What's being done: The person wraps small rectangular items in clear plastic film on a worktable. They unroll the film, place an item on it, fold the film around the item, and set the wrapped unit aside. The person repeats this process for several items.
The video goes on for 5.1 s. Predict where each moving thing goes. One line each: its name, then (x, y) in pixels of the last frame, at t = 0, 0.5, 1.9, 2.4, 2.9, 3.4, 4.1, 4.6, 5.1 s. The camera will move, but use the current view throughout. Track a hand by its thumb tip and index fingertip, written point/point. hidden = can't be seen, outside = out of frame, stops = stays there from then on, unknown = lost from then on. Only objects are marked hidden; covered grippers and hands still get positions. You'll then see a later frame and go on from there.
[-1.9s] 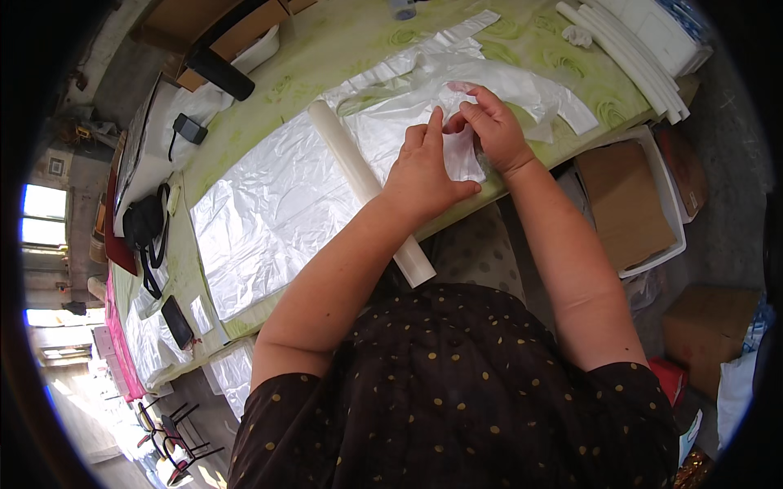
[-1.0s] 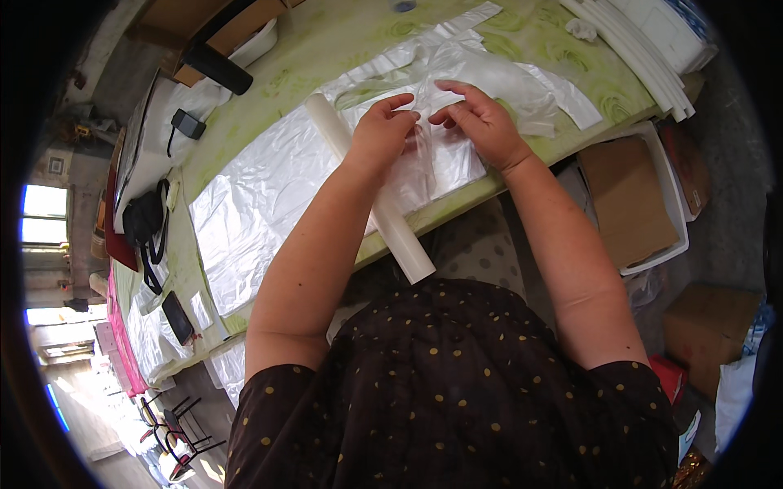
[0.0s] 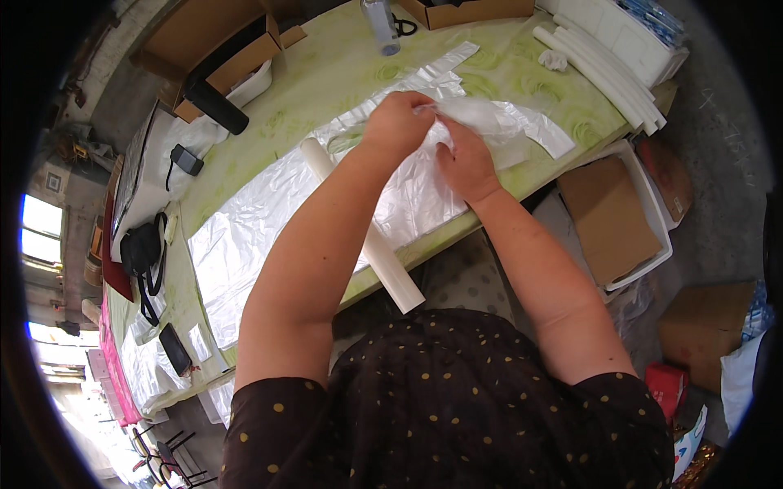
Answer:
white plastic tube: (360, 224) (360, 224) (342, 233) (327, 245) (322, 248) (318, 253) (323, 246) (328, 240) (290, 265)
thin clear plastic sheet: (398, 183) (304, 215) (274, 245) (279, 252) (279, 249) (271, 246) (266, 258) (257, 259) (236, 271)
left hand: (434, 113)/(423, 100) (227, 233)/(224, 228) (339, 217)/(332, 182) (329, 241)/(324, 217) (324, 248)/(318, 221) (320, 250)/(315, 223) (324, 244)/(319, 219) (335, 241)/(319, 210) (239, 239)/(250, 226)
right hand: (442, 141)/(446, 114) (479, 125)/(493, 102) (378, 292)/(363, 280) (377, 226)/(365, 201) (316, 192)/(316, 160) (466, 89)/(482, 66) (375, 155)/(373, 132) (289, 288)/(268, 284) (317, 324)/(304, 324)

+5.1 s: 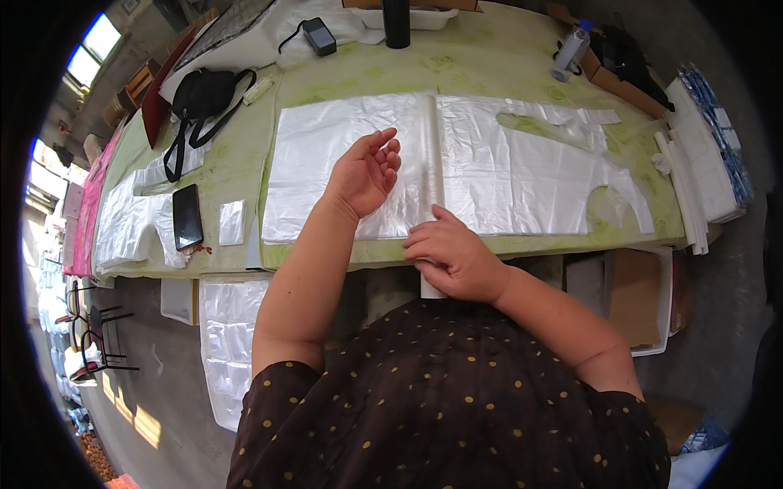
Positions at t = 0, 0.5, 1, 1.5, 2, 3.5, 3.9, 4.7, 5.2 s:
white plastic tube: (432, 193) (385, 193) (323, 188) (275, 192) (362, 170) (491, 235) (544, 336) (501, 198) (547, 160)
thin clear plastic sheet: (361, 165) (349, 172) (324, 169) (276, 179) (358, 144) (477, 217) (467, 210) (468, 222) (470, 222)
left hand: (375, 136)/(392, 132) (387, 227)/(394, 214) (324, 187)/(315, 168) (307, 185)/(270, 155) (365, 155)/(334, 121) (415, 137)/(410, 139) (423, 133)/(410, 129) (450, 256)/(487, 235) (445, 250)/(475, 217)
right hand: (422, 264)/(412, 258) (431, 302)/(421, 299) (458, 295)/(449, 289) (463, 296)/(454, 290) (439, 298)/(434, 237) (539, 339)/(548, 277) (576, 400)/(577, 370) (565, 238)/(567, 206) (525, 246)/(523, 211)

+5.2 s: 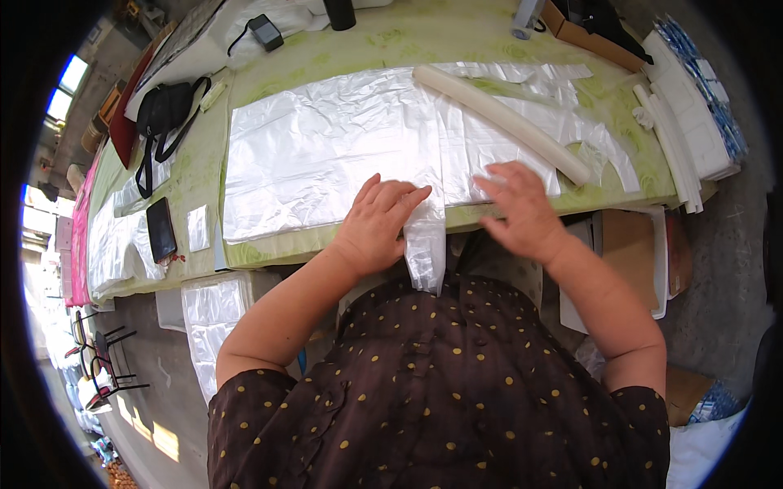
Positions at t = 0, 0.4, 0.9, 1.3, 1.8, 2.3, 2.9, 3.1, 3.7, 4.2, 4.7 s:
thin clear plastic sheet: (425, 196) (425, 153) (428, 165) (431, 196) (425, 198) (415, 170) (418, 172) (414, 197) (415, 245) (200, 217) (201, 220)
left hand: (402, 228)/(428, 189) (412, 201)/(387, 147) (445, 198)/(436, 144) (423, 229)/(433, 178) (400, 211)/(410, 190) (400, 191)/(386, 161) (432, 246)/(426, 209) (410, 257)/(418, 245) (387, 251)/(379, 240) (195, 222)/(196, 211) (212, 216)/(188, 205)
right hand: (491, 215)/(481, 177) (439, 179)/(445, 184) (437, 168)/(445, 158) (452, 221)/(451, 200) (452, 216)/(444, 197) (437, 179)/(445, 184) (435, 183)/(425, 146) (439, 202)/(423, 172) (438, 244)/(439, 212) (425, 258)/(417, 233) (495, 205)/(493, 187)

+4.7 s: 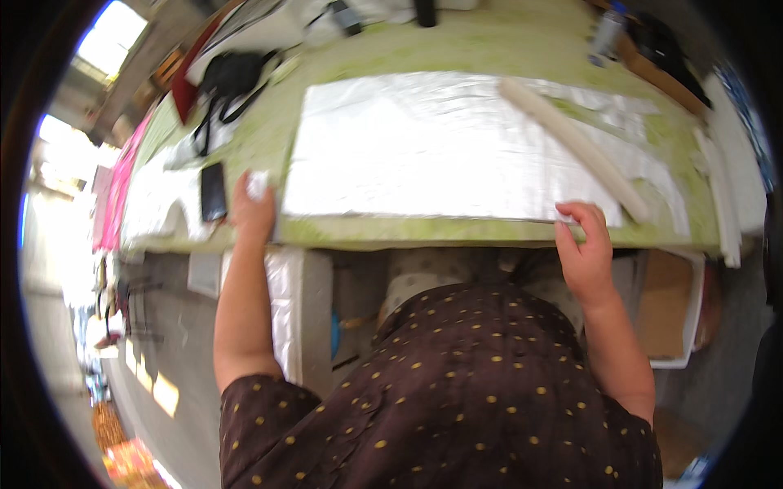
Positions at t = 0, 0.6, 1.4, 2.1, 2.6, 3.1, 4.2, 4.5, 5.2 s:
white plastic tube: (577, 143) (556, 159) (532, 170) (532, 170) (532, 170) (532, 170) (532, 170) (531, 169) (516, 167)
thin clear plastic sheet: hidden (488, 150) (505, 164) (512, 157) (533, 154) (529, 154) (447, 147) (432, 150) (421, 146)
left hand: (268, 187)/(244, 172) (345, 171)/(336, 134) (583, 207)/(581, 191) (589, 187)/(580, 178) (612, 129)/(603, 129) (533, 112)/(515, 98) (395, 131)/(374, 111) (508, 178)/(509, 140) (523, 185)/(539, 166)
right hand: (561, 227)/(563, 209) (566, 237)/(581, 198) (628, 234)/(636, 219) (606, 180)/(616, 153) (610, 177)/(616, 148) (616, 174)/(635, 142) (624, 174)/(636, 154) (628, 189)/(633, 169) (507, 253)/(503, 233)

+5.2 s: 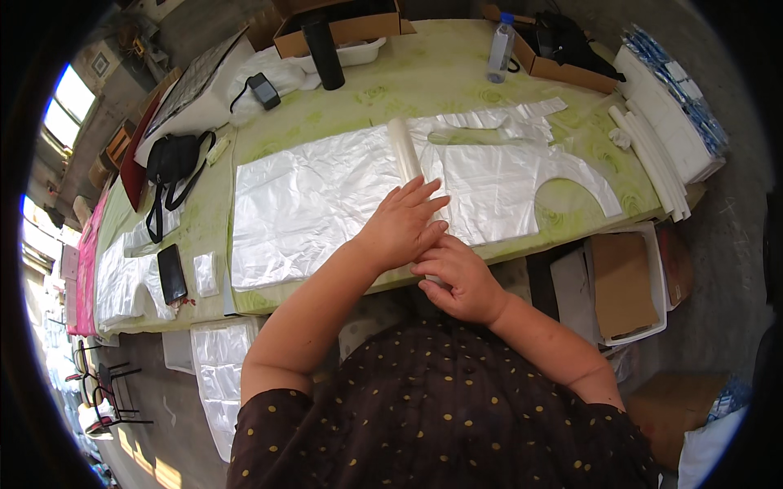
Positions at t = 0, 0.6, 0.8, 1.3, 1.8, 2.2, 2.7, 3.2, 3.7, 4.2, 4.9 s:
white plastic tube: (417, 208) (376, 217) (374, 216) (376, 217) (368, 219) (342, 227) (312, 234) (249, 247) (263, 220) (377, 218) (423, 244)
thin clear plastic sheet: (336, 208) (319, 210) (315, 209) (314, 207) (298, 212) (294, 219) (293, 220) (248, 234) (256, 199) (366, 198) (409, 228)
left hand: (432, 221)/(444, 199) (388, 238)/(391, 215) (384, 241)/(391, 217) (386, 242)/(391, 217) (353, 255)/(352, 242) (292, 180)/(296, 171) (312, 218)/(314, 214) (256, 232)/(238, 206) (262, 219)/(250, 193) (394, 225)/(356, 190) (352, 167)/(355, 169)
right hand: (428, 285)/(419, 269) (401, 216)/(397, 193) (391, 176)/(392, 154) (446, 147)/(459, 110) (377, 241)/(372, 220) (349, 288)/(338, 275) (347, 321)/(339, 318) (383, 317)/(374, 312) (393, 315)/(381, 292) (410, 309)/(410, 245) (474, 327)/(465, 272)

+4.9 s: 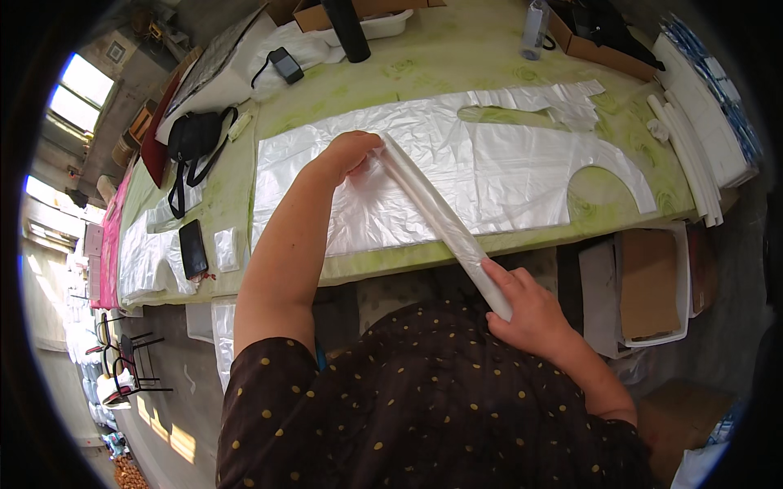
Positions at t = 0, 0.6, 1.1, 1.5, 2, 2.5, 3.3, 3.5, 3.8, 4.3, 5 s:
white plastic tube: (449, 225) (515, 285) (565, 330) (581, 275) (485, 171) (499, 147) stops
thin clear plastic sheet: (436, 208) (448, 215) (454, 202) (449, 214) (449, 232) (449, 237) (444, 190) (444, 193) (452, 227) (452, 231) (448, 198)
left hand: (378, 142)/(382, 144) (388, 153)/(383, 156) (403, 128)/(383, 105) (444, 265)/(459, 211) (436, 264)/(466, 236) (441, 262)/(463, 238) (456, 236)/(448, 180) (461, 235)/(445, 177) (438, 265)/(462, 218) (425, 242)/(446, 222) (435, 213)/(422, 174)
right hand: (494, 317)/(490, 259) (568, 378)/(569, 333) (593, 398)/(597, 366) (604, 365)/(609, 326) (556, 214)/(554, 180) (484, 265)/(470, 241) (451, 192)/(455, 196) (451, 198)/(456, 186) (468, 254)/(470, 229) (484, 249)/(470, 233) (469, 215)/(477, 218)

